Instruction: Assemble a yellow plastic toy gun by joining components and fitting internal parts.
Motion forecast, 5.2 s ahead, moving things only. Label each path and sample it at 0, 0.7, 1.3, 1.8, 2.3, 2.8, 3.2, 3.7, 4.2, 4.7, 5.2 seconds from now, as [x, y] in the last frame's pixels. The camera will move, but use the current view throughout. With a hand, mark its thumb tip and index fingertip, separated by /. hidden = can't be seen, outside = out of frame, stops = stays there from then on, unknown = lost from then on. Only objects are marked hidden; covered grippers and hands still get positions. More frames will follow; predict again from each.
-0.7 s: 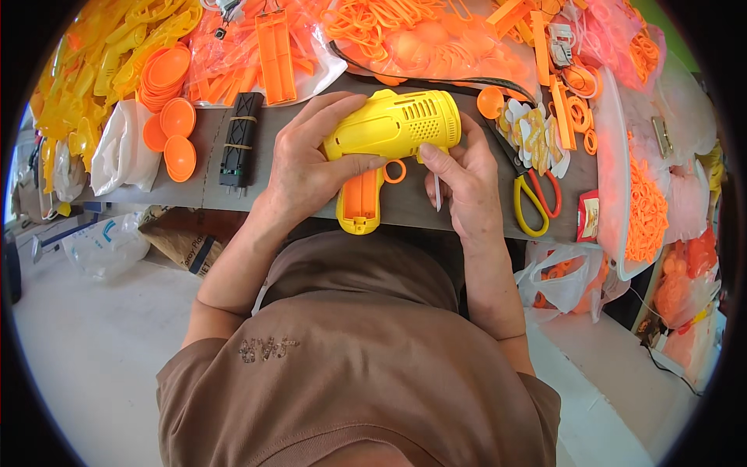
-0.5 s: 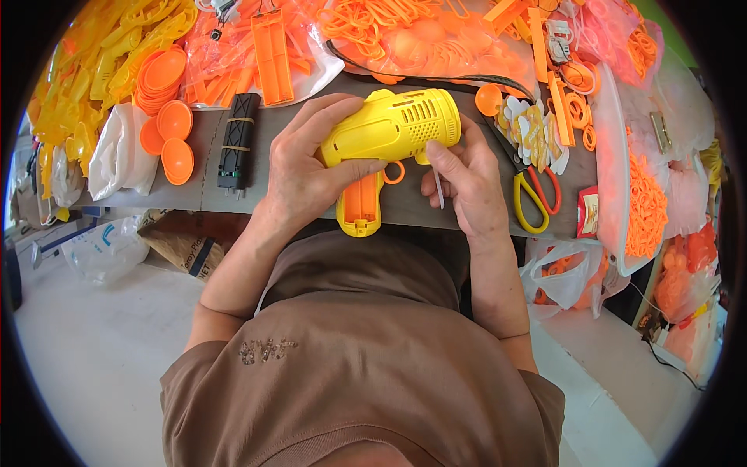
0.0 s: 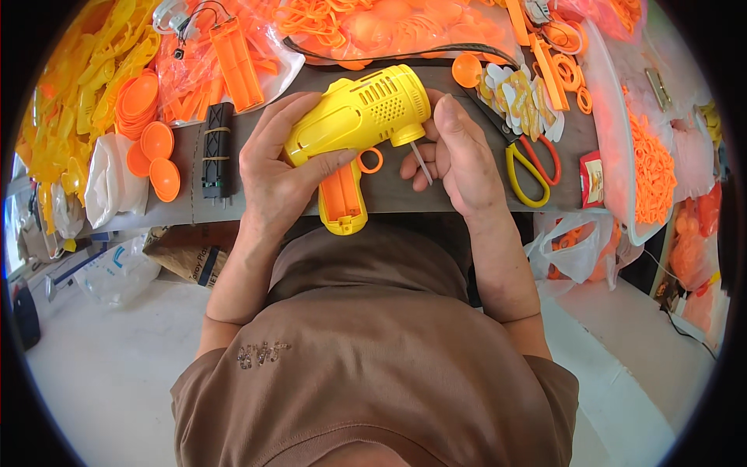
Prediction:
yellow plastic toy gun: [356, 123] [354, 125] [352, 203] [345, 220] [331, 215] [325, 209] [327, 194] [368, 192] [368, 148] [329, 154] [353, 177]
left hand: [349, 153]/[320, 101] [345, 157]/[315, 107] [336, 269]/[349, 172] [329, 290]/[335, 190] [321, 283]/[327, 184] [320, 270]/[324, 171] [327, 257]/[316, 160] [354, 228]/[359, 135] [347, 214]/[316, 56] [191, 106]/[287, 79] [341, 246]/[313, 99]
right hand: [450, 95]/[409, 98] [391, 126]/[406, 94] [379, 244]/[413, 121] [392, 214]/[381, 139] [387, 210]/[370, 142] [374, 204]/[361, 144] [370, 224]/[374, 152] [386, 266]/[427, 107] [399, 219]/[468, 86] [356, 242]/[447, 112] [363, 252]/[445, 135]

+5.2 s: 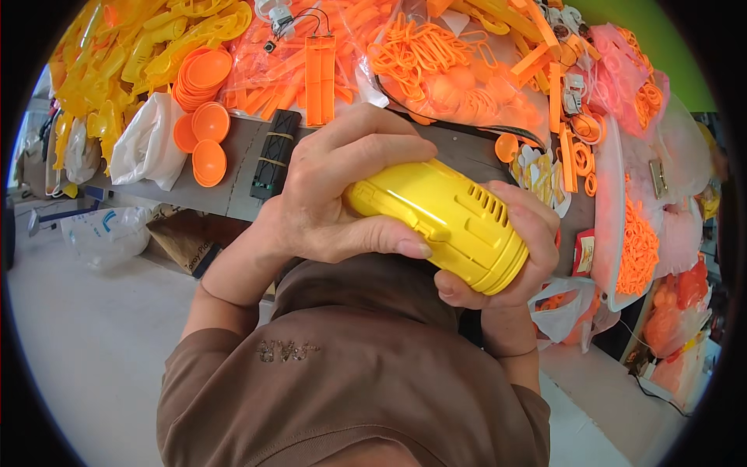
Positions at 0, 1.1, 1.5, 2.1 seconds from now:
yellow plastic toy gun: [438, 222] [404, 344] [408, 342] [414, 337]
left hand: [418, 274]/[417, 149] [370, 353]/[426, 306] [380, 352]/[421, 306] [384, 349]/[397, 305]
right hand: [419, 282]/[514, 210] [458, 343]/[435, 324] [453, 337]/[432, 320] [448, 330]/[431, 319]

